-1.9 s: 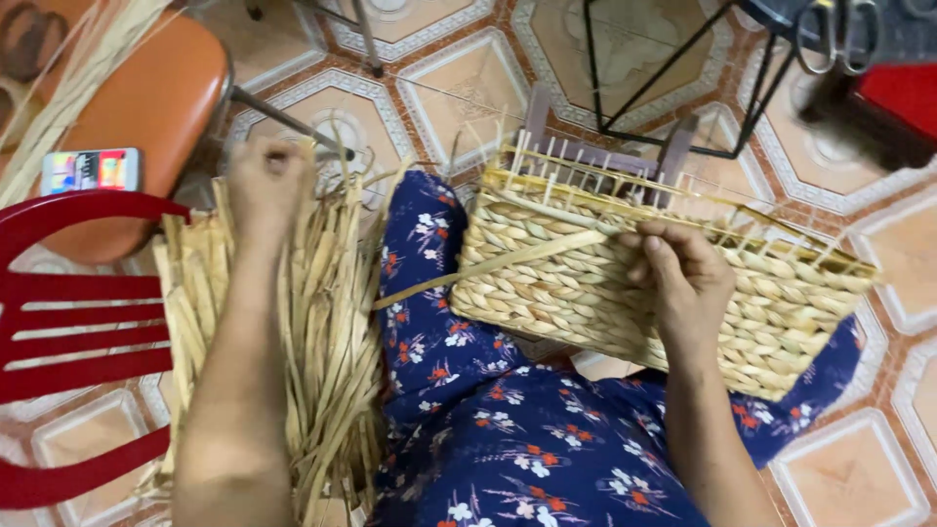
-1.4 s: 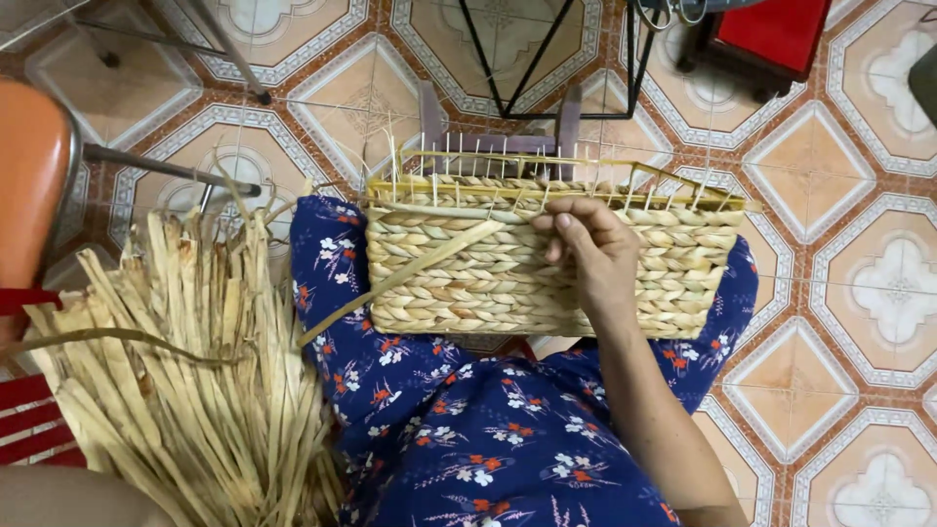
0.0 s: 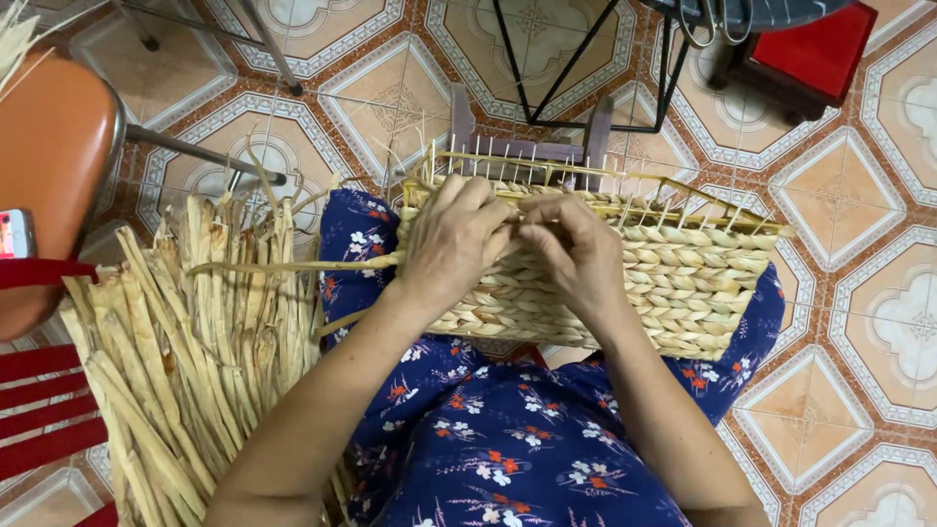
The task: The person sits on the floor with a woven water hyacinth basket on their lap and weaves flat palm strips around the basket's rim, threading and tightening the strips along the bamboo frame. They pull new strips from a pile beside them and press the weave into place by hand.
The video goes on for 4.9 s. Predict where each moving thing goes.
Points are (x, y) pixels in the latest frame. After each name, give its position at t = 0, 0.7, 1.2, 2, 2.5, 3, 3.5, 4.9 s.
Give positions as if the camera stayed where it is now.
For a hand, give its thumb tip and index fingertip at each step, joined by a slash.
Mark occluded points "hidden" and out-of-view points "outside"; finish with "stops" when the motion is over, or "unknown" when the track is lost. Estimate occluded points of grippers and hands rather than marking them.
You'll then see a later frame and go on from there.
shorter flat palm strip: (348, 319) (468, 230) (387, 132) (435, 281) (327, 265) (350, 182) (350, 188) (311, 217)
longer flat palm strip: (300, 266) (280, 273) (287, 301) (441, 226) (340, 209) (305, 214) hidden (433, 230)
left hand: (510, 231)/(503, 217) (455, 242)/(467, 199) (485, 216)/(476, 217) (420, 228)/(410, 235) (464, 254)/(454, 215) (477, 226)/(459, 208) (472, 229)/(467, 215) (427, 246)/(427, 220)
right hand: (523, 228)/(529, 222) (506, 226)/(504, 200) (502, 214)/(499, 199) (498, 210)/(495, 208) (513, 200)/(511, 185) (483, 213)/(489, 198) (495, 209)/(496, 190) (498, 206)/(488, 201)

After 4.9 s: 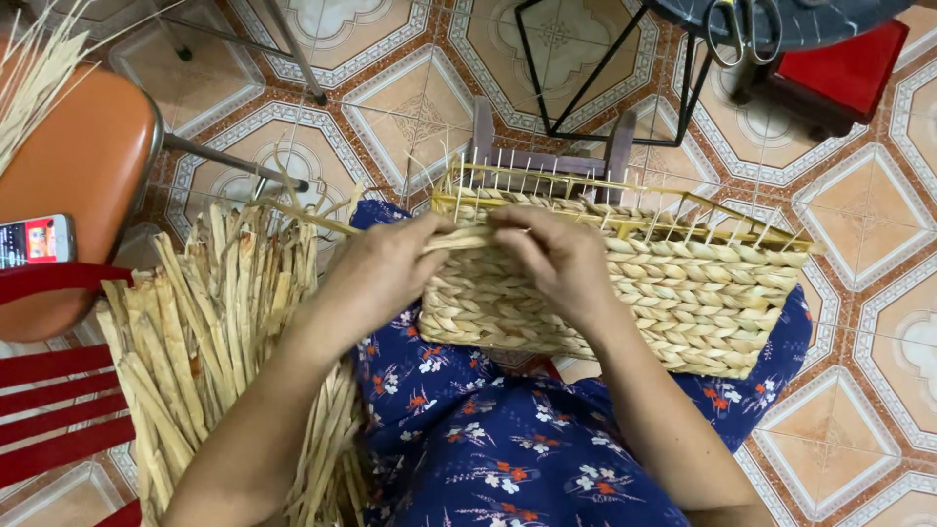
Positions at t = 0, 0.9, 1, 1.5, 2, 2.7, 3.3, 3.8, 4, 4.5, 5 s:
shorter flat palm strip: (337, 225) (337, 254) (337, 255) (335, 252) (341, 233) (351, 206) (406, 265) (330, 213) (338, 202) (335, 209) hidden
longer flat palm strip: (454, 242) (358, 146) (344, 231) (364, 200) (297, 217) (429, 119) (437, 181) (443, 231) (274, 278) (441, 239) (386, 187)
left hand: (447, 257)/(448, 232) (475, 248)/(475, 235) (462, 240)/(456, 214) (466, 266)/(443, 229) (446, 246)/(431, 216) (453, 220)/(447, 216) (432, 230)/(413, 230) (432, 255)/(420, 236) (419, 252)/(420, 234) (441, 262)/(443, 217) (426, 224)/(404, 207)
right hand: (518, 220)/(508, 215) (490, 218)/(489, 212) (484, 223)/(481, 215) (491, 212)/(495, 207) (460, 242)/(458, 211) (481, 210)/(483, 206) (465, 223)/(466, 217) (479, 208)/(483, 198) (452, 240)/(447, 206) (462, 217)/(464, 193) (442, 226)/(445, 201)

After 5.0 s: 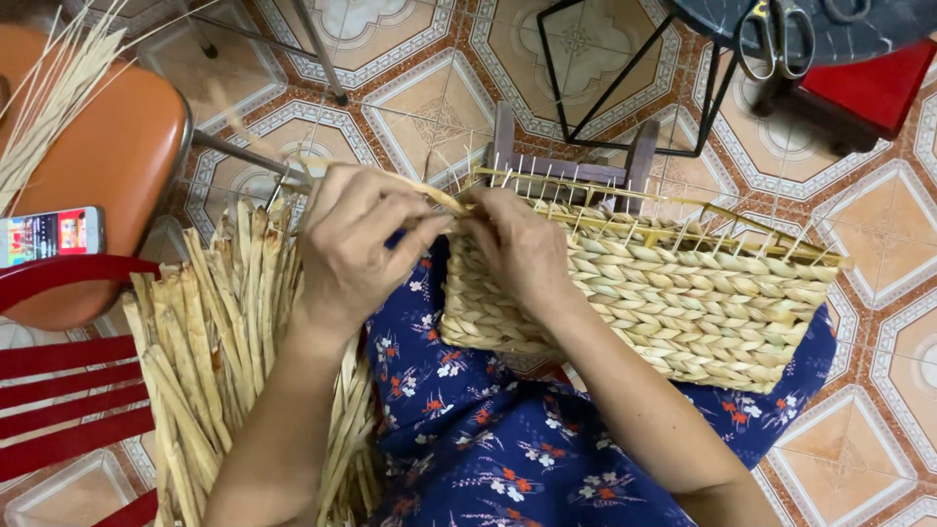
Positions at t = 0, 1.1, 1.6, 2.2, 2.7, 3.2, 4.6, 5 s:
woven water hyacinth basket: (637, 287) (639, 288) (639, 292) (627, 293) (633, 292) (640, 292) (641, 279) (680, 288)
shorter flat palm strip: hidden (445, 235) (436, 259) (430, 264) (429, 278) (429, 278) (521, 204) (715, 406)
longer flat palm strip: (410, 184) (457, 107) (561, 199) (505, 202) (423, 215) (383, 220) (524, 172) (642, 331)
left hand: (449, 222)/(428, 205) (456, 218)/(471, 204) (446, 212)/(453, 204) (425, 213)/(426, 207) (396, 204)/(404, 204) (328, 207)/(362, 216) (399, 130)/(415, 115) (515, 278)/(499, 218)
right hand: (463, 225)/(467, 200) (493, 250)/(480, 213) (637, 274)/(627, 257) (630, 278)/(615, 268) (630, 278)/(617, 269) (552, 263)/(545, 227) (715, 198)/(741, 187) (889, 320)/(896, 316)

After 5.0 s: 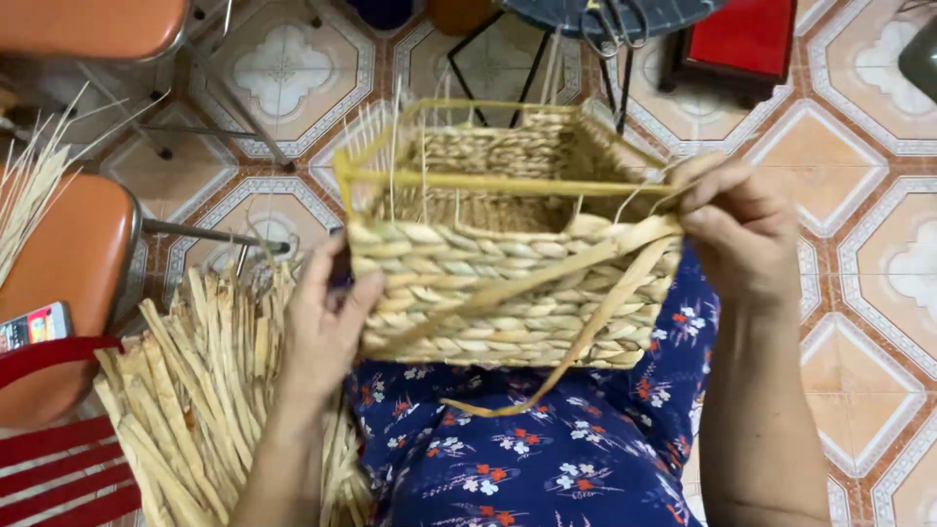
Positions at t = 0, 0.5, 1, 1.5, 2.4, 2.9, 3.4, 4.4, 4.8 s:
woven water hyacinth basket: (512, 242) (521, 261) (535, 263) (531, 265) (530, 259) (536, 256) (547, 258) (540, 253) (530, 256)
shorter flat palm strip: (586, 337) (587, 351) (599, 348) (577, 345) (581, 359) (608, 359) (639, 282) (664, 311) (561, 306)
longer flat palm strip: (505, 290) (551, 301) (573, 282) (580, 199) (691, 389) (512, 238) (504, 270) (554, 240) (569, 258)
left hand: (374, 275)/(358, 230) (511, 312)/(490, 257) (559, 297)/(561, 278) (527, 174)/(606, 151) (653, 280)/(656, 266) (590, 278)/(580, 238) (603, 325)/(630, 258) (648, 299)/(667, 282) (558, 279)/(557, 251)
right hand: (689, 214)/(694, 209) (661, 246)/(652, 239) (658, 267)/(658, 237) (659, 257)/(661, 250) (664, 251)/(662, 239) (646, 267)/(645, 252) (690, 252)/(684, 239) (630, 252)/(628, 233) (628, 255)/(627, 246)

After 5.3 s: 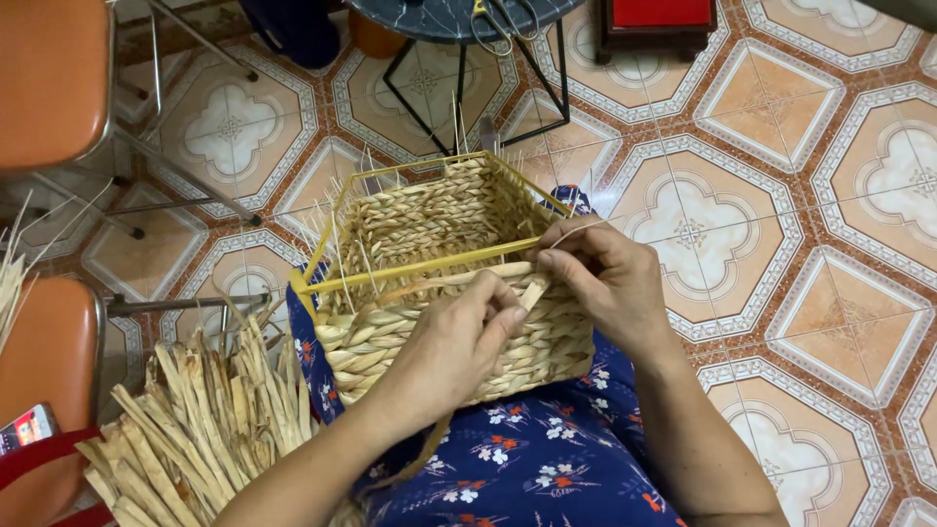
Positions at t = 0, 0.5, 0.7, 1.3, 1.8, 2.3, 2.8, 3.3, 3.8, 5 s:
shorter flat palm strip: (447, 417) (533, 264) (519, 286) (474, 353) (436, 411) (449, 413) (462, 392) (474, 372) (485, 352) (485, 352)
longer flat palm strip: (439, 283) (477, 272) (494, 267) (423, 215) (355, 257) (367, 303) (435, 377) (598, 386) (530, 229) (306, 326)
left hand: (519, 317)/(505, 311) (494, 283)/(493, 258) (479, 289)/(465, 267) (474, 290)/(479, 269) (499, 289)/(483, 257) (522, 281)/(525, 258) (542, 298)/(531, 269) (524, 296)/(530, 270) (496, 303)/(485, 276) (112, 355)/(156, 385)
right hand: (548, 255)/(550, 245) (593, 245)/(583, 236) (525, 274)/(525, 247) (531, 258)/(529, 243) (559, 287)/(525, 255) (521, 230)/(497, 227) (520, 259)/(516, 267) (526, 258)/(496, 262) (507, 204)/(516, 202) (522, 267)/(546, 192)

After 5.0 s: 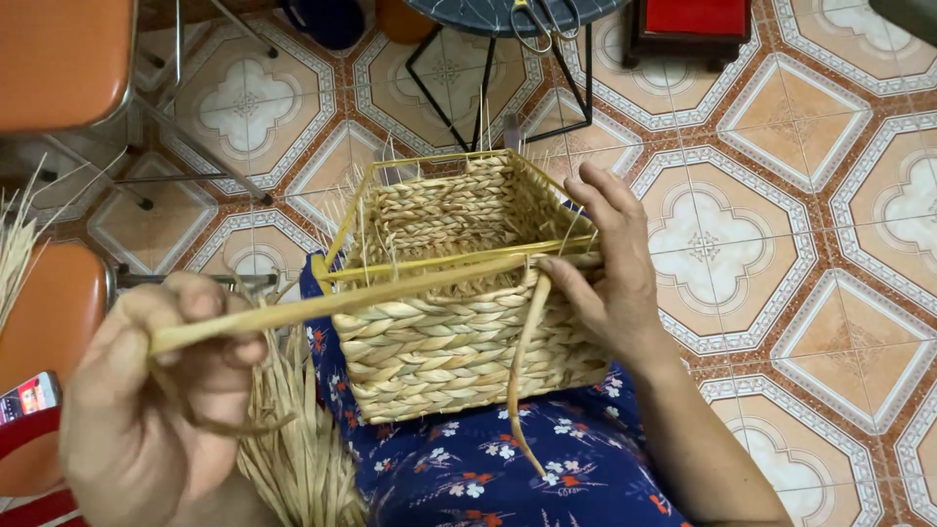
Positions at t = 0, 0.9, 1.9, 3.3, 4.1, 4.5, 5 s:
woven water hyacinth basket: (468, 284) (471, 283) (475, 280) (471, 272) (472, 270) stops
shorter flat palm strip: (518, 366) hidden (539, 241) (532, 228) (542, 226) (557, 248) (557, 267)
longer flat palm strip: (322, 306) (727, 269) (717, 309) (697, 445) (698, 427) (677, 443) (674, 438)
left hand: (121, 324)/(167, 358) (507, 282)/(515, 271) (549, 296)/(534, 254) (540, 310)/(560, 276) (558, 289)/(559, 268) (546, 303)/(545, 292) (517, 263)/(532, 234)
right hand: (543, 259)/(578, 183) (710, 275)/(706, 270) (543, 257)/(524, 243) (539, 223)/(538, 224) (571, 235)/(533, 198) (563, 303)/(556, 255) (600, 345)/(584, 335)

